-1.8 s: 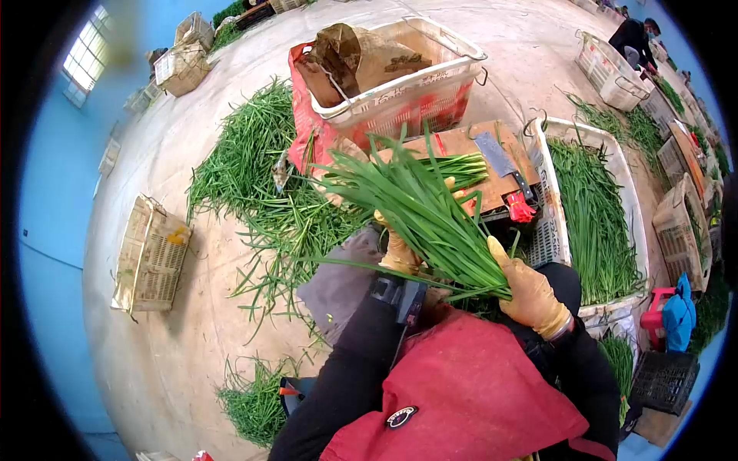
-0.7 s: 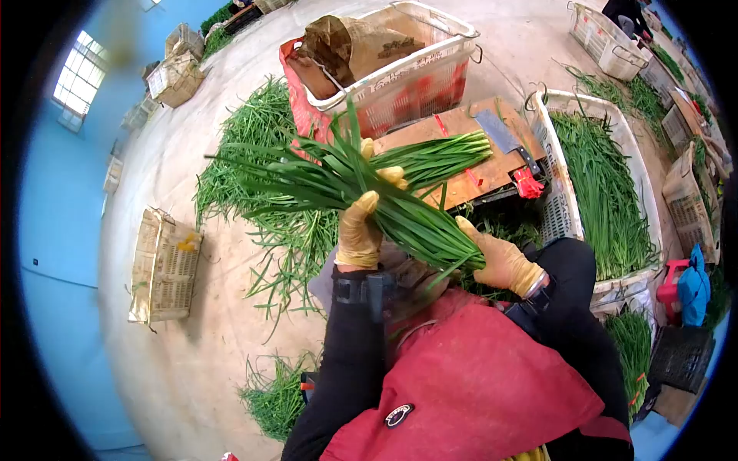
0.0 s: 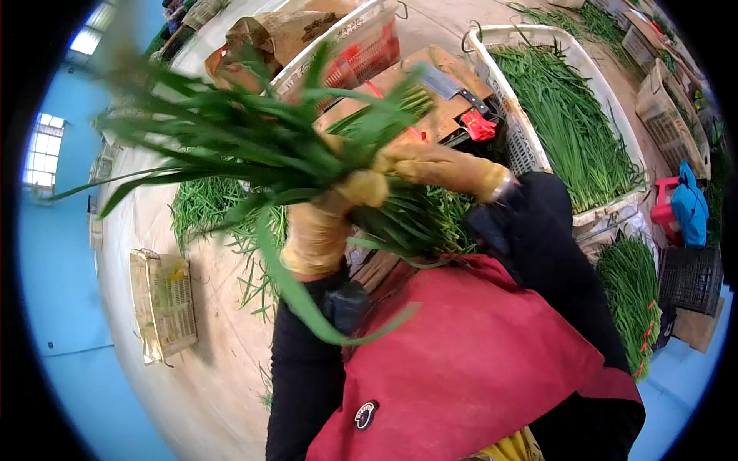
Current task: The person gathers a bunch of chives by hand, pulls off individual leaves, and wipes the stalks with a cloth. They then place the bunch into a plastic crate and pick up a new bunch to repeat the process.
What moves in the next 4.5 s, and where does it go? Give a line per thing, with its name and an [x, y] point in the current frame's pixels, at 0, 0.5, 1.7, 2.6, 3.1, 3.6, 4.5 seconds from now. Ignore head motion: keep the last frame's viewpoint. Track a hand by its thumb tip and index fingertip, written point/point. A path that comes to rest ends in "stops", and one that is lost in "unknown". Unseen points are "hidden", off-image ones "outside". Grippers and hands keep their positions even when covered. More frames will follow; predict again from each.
bunch of green chives: [329, 171] [312, 240] [298, 257] [296, 259] [296, 260] [295, 259] [303, 256]
left hand: [373, 180]/[363, 161] [247, 237]/[254, 237] [245, 275]/[250, 267] [245, 272]/[248, 267] [245, 274]/[249, 268] [246, 276]/[249, 267] [249, 280]/[251, 270]
right hand: [403, 178]/[373, 164] [439, 187]/[435, 185] [383, 233]/[349, 218] [375, 230]/[354, 223] [423, 214]/[421, 196] [410, 204]/[412, 211] [420, 188]/[421, 192]

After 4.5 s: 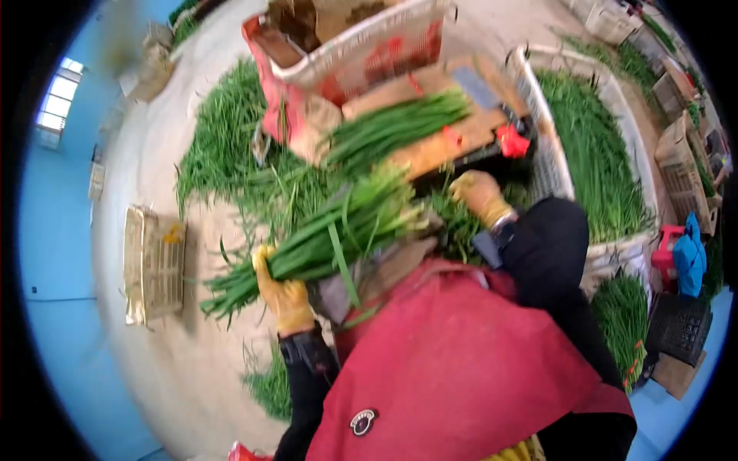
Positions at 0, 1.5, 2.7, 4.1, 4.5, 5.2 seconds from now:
right hand: [450, 193]/[449, 197] [400, 217]/[397, 217] [407, 221]/[403, 223] [440, 193]/[438, 194] [403, 217]/[401, 211] [405, 212]/[401, 213]

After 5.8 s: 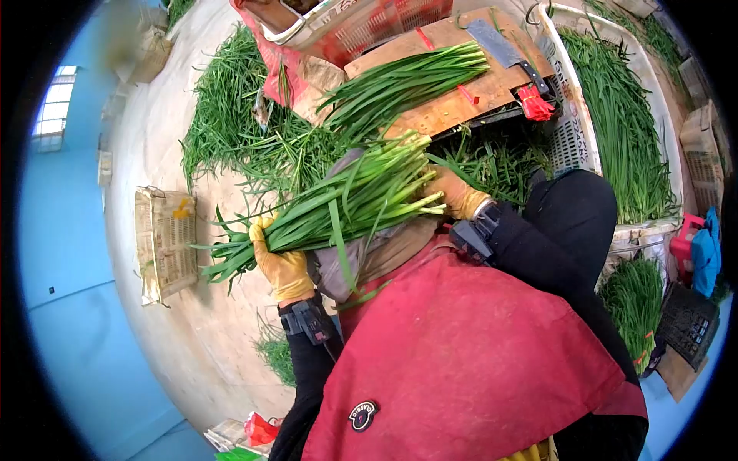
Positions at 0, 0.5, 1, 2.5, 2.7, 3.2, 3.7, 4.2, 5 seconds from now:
bunch of green chives: [321, 213] [320, 217] [316, 219] [305, 251] stops
left hand: [253, 228]/[260, 223] [251, 231]/[257, 224] [249, 232]/[255, 225] [267, 281]/[263, 269] [269, 289]/[256, 269] [254, 284]/[260, 274] [264, 293]/[263, 279] [272, 291]/[270, 277] [269, 284]/[272, 275]
right hand: [417, 185]/[407, 174] [419, 177]/[409, 164] [457, 163]/[448, 148] [470, 195]/[455, 174] [434, 224]/[427, 205] [451, 197]/[443, 196] [409, 212]/[428, 210] [460, 182]/[448, 202] [465, 219]/[460, 218]

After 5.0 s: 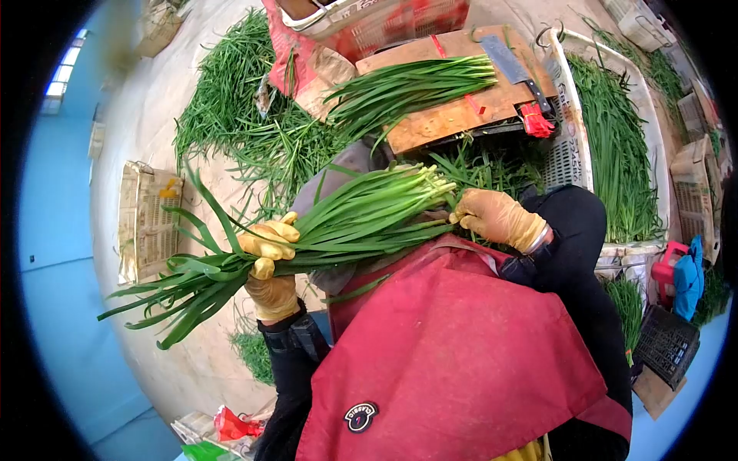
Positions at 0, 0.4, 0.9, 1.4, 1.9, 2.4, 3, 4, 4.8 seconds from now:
bunch of green chives: [308, 235] [315, 242] [322, 259] [324, 255] [313, 247] [325, 247] [321, 250] [315, 222] [316, 219]
left hand: [271, 263]/[273, 255] [282, 281]/[284, 271] [290, 310]/[297, 295] [284, 310]/[294, 290] [275, 289]/[275, 273] [307, 289]/[306, 274] [302, 293]/[299, 275] [232, 239]/[243, 233] [246, 239]/[252, 232]
right hand: [465, 221]/[460, 219] [481, 188]/[477, 179] [425, 149]/[429, 145] [425, 195]/[416, 182] [434, 181]/[428, 176] [472, 157]/[464, 169] [471, 186]/[473, 174] [428, 172]/[410, 144] [425, 166]/[411, 163]

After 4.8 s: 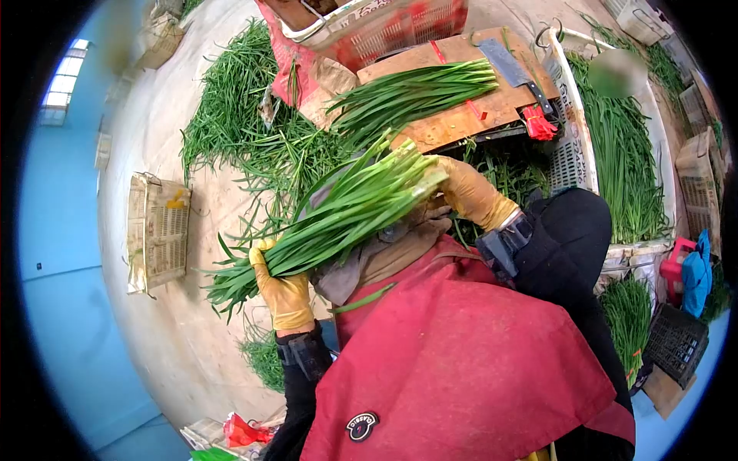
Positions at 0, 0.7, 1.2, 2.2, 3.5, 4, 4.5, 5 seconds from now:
bunch of green chives: [321, 230] [319, 232] [320, 231] [315, 233] [317, 239] [314, 240] [307, 246] [303, 252]
left hand: [253, 251]/[259, 244] [248, 252]/[254, 246] [255, 253]/[259, 246] [249, 255]/[255, 251] [247, 261]/[249, 255] [245, 264]/[249, 257] [241, 272]/[244, 263] [240, 275]/[242, 264]
right hand: [426, 176]/[412, 172] [413, 189]/[404, 190] [456, 171]/[451, 179] [432, 184]/[421, 185] [449, 158]/[431, 152] [434, 163]/[416, 148] [451, 145]/[442, 151] [444, 208]/[437, 197]

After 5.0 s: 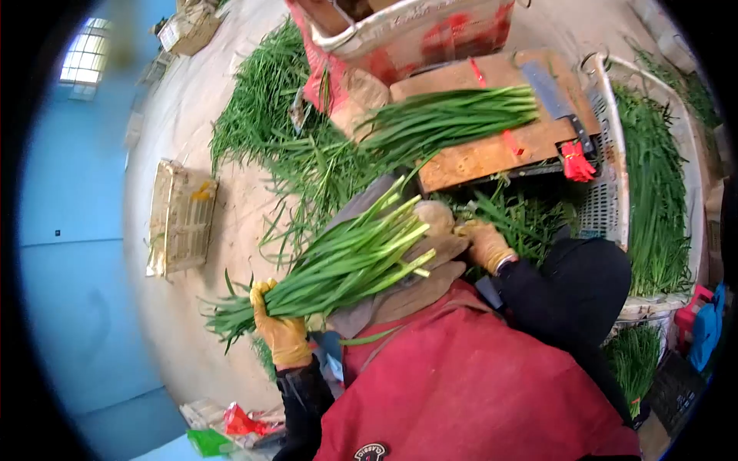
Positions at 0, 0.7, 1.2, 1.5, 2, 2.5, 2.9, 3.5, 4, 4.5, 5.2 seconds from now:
bunch of green chives: [317, 279] [297, 301] [298, 302] [290, 309] [276, 330] [278, 326] [278, 330] [276, 326] [275, 363] [329, 372] [333, 363]
grey-brown cloth: [415, 274] [415, 274] [409, 268] [409, 256] [387, 289] [391, 256] [404, 267] [400, 259] [419, 248] [387, 260] [394, 227]
left hand: [253, 295]/[256, 284] [228, 318]/[234, 308] [227, 326]/[226, 316] [224, 333]/[224, 322] [216, 345]/[214, 333] [223, 340]/[223, 327] [220, 343]/[219, 330] [219, 341]/[217, 330] [268, 401]/[272, 392] [335, 426]/[345, 420] [331, 421]/[339, 416]
right hand: [467, 244]/[461, 231] [450, 234]/[439, 211] [452, 254]/[441, 231] [459, 227]/[457, 230] [426, 288]/[415, 282] [381, 258]/[380, 249] [432, 232]/[425, 233] [425, 253]/[430, 246] [497, 205]/[485, 199] [382, 260]/[377, 250] [427, 210]/[425, 203]

